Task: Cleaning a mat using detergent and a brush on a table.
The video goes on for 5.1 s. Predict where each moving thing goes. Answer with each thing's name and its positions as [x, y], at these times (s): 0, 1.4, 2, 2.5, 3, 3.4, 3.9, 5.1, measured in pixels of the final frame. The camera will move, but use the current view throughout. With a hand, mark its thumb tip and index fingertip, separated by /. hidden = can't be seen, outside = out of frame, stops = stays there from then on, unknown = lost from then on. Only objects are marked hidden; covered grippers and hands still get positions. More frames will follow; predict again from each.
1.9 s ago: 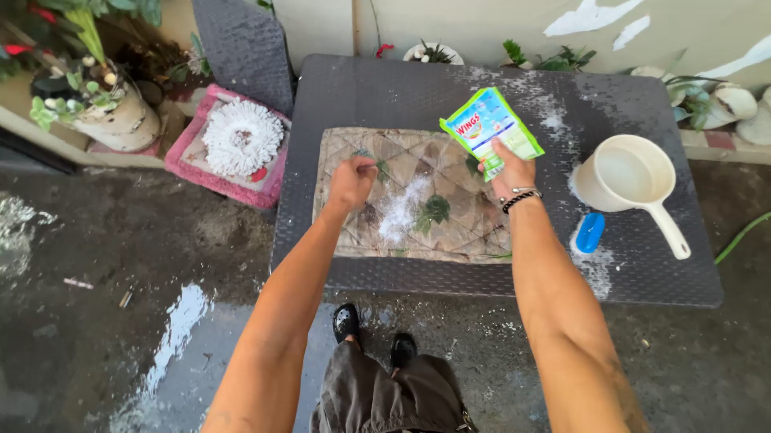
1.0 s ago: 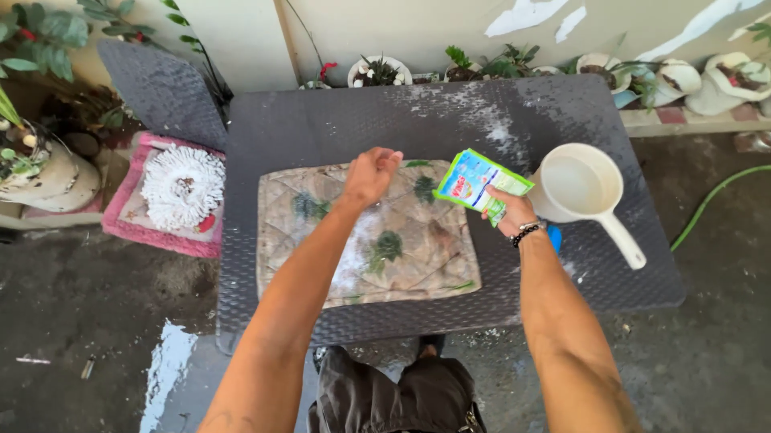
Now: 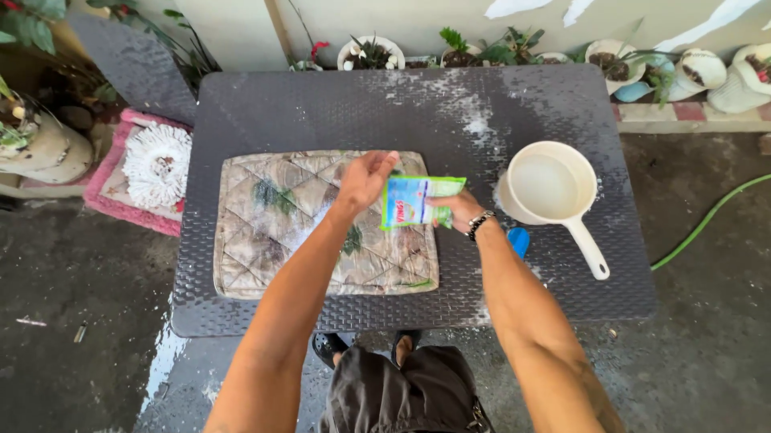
green detergent packet: [420, 201] [459, 147] [485, 128] [506, 138] [527, 132] [546, 122] [563, 111] [563, 111]
blue scrub brush: [518, 242] [518, 242] [518, 242] [518, 242] [518, 242] [518, 242] [521, 233] [456, 239]
left hand: [395, 156]/[389, 158] [467, 128]/[464, 127] [507, 122]/[500, 119] [474, 157]/[491, 127] [454, 158]/[463, 125] [433, 174]/[438, 146] [391, 251]/[389, 219] [409, 232]/[405, 199]
right hand: [427, 201]/[423, 193] [463, 187]/[459, 188] [510, 128]/[510, 124] [538, 123]/[542, 119] [559, 124]/[563, 121] [539, 114]/[547, 113] [498, 243]/[529, 228] [472, 219]/[485, 208]

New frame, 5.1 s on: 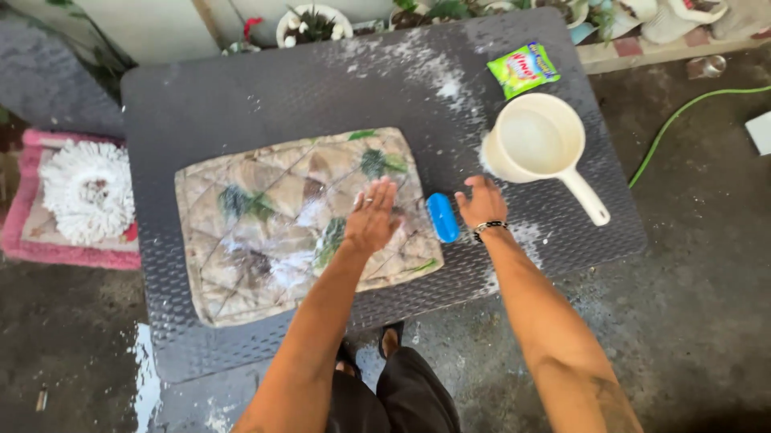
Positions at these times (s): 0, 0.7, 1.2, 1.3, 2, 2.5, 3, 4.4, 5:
blue scrub brush: [442, 218] [442, 218] [442, 218] [442, 218] [353, 211] [385, 184] [363, 165] [361, 130] [375, 125]
cream plastic water dipper: [535, 140] [526, 142] [472, 133] [461, 127] stops
left hand: [399, 219]/[389, 185] [398, 199]/[383, 167] [350, 240]/[328, 211] [329, 253]/[307, 225] [279, 247]/[258, 216] [284, 245]/[265, 207] [354, 214]/[327, 172] [307, 190]/[282, 148] [310, 193]/[271, 145]
right hand: [460, 195]/[471, 182] [500, 176]/[495, 160] [459, 180]/[457, 161] [449, 193]/[457, 177] [361, 215]/[364, 205] [369, 184]/[397, 181] [350, 171]/[373, 157] [349, 130]/[374, 131] [363, 125]/[384, 123]

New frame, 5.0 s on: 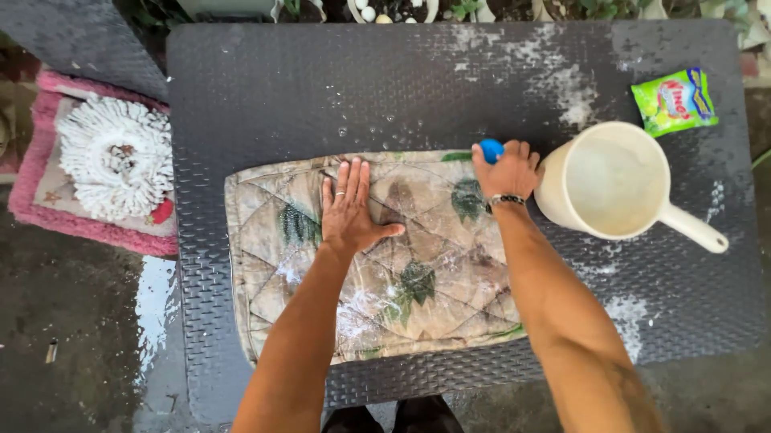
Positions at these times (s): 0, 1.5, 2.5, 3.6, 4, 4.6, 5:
blue scrub brush: [493, 152] [433, 159] [480, 155] [399, 178] [418, 194] [351, 206] [475, 172]
left hand: [404, 232]/[361, 161] [370, 243]/[315, 164] [370, 244]/[316, 164] [370, 232]/[338, 184] [376, 267]/[332, 187] [373, 270]/[337, 193] [376, 267]/[334, 187]
right hand: [473, 145]/[502, 148] [418, 164]/[444, 154] [466, 151]/[496, 151] [389, 184]/[412, 168] [404, 200]/[428, 181] [335, 216]/[363, 195] [459, 168]/[494, 169]

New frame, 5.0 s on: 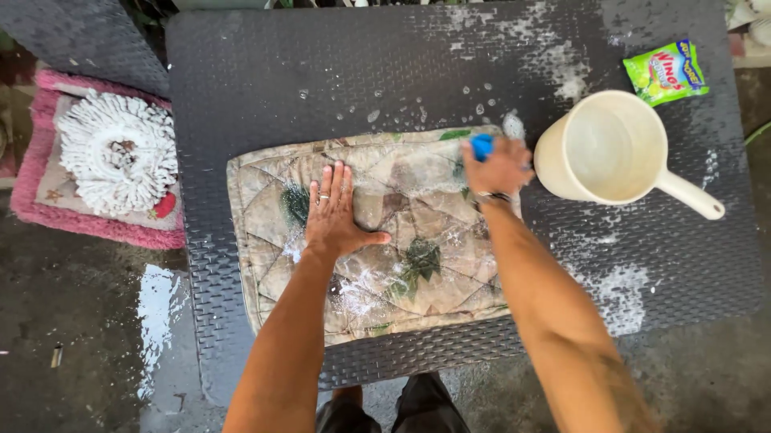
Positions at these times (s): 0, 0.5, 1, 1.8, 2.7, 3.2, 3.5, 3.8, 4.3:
blue scrub brush: [483, 148] [416, 135] [384, 146] [404, 146] [450, 156] [417, 174] [494, 150] [368, 155] [472, 131]
left hand: [390, 244]/[345, 166] [391, 244]/[345, 165] [392, 245]/[345, 166] [391, 244]/[342, 167] [373, 248]/[325, 168] [369, 249]/[326, 169] [370, 248]/[328, 170] [372, 248]/[319, 168] [372, 250]/[320, 171]
right hand: [467, 146]/[501, 146] [404, 142]/[427, 133] [372, 152]/[394, 133] [392, 151]/[421, 136] [433, 161]/[468, 147] [400, 183]/[427, 161] [478, 148]/[511, 147] [354, 163]/[383, 145] [455, 134]/[481, 122]

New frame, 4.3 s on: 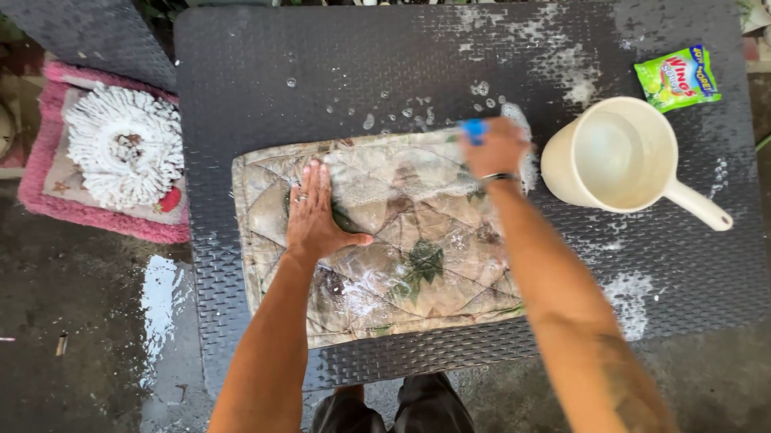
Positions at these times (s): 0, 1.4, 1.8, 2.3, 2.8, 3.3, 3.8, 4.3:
blue scrub brush: [476, 132] [375, 152] [413, 140] [427, 145] [403, 181] [453, 152] [377, 186] [478, 142]
right hand: [459, 135]/[485, 124] [362, 157]/[393, 139] [402, 147]/[419, 137] [415, 149]/[442, 140] [390, 191]/[408, 176] [436, 155]/[469, 146] [366, 198]/[386, 179] [458, 145]/[487, 140]

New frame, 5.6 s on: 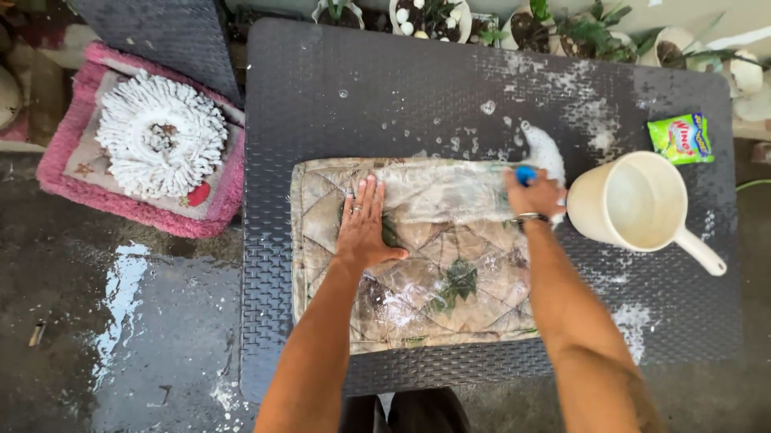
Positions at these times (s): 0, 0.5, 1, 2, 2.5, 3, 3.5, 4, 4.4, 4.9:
blue scrub brush: [525, 176] [392, 202] [501, 188] [454, 171] [485, 190] [447, 200] [498, 197] [440, 209] [453, 211] [475, 206]
right hand: [509, 175]/[530, 172] [382, 208]/[397, 198] [485, 188]/[498, 189] [439, 171]/[461, 176] [471, 193]/[485, 191] [432, 204]/[444, 206] [485, 198]/[496, 195] [428, 213]/[445, 213] [440, 215]/[455, 218] [461, 205]/[480, 204]

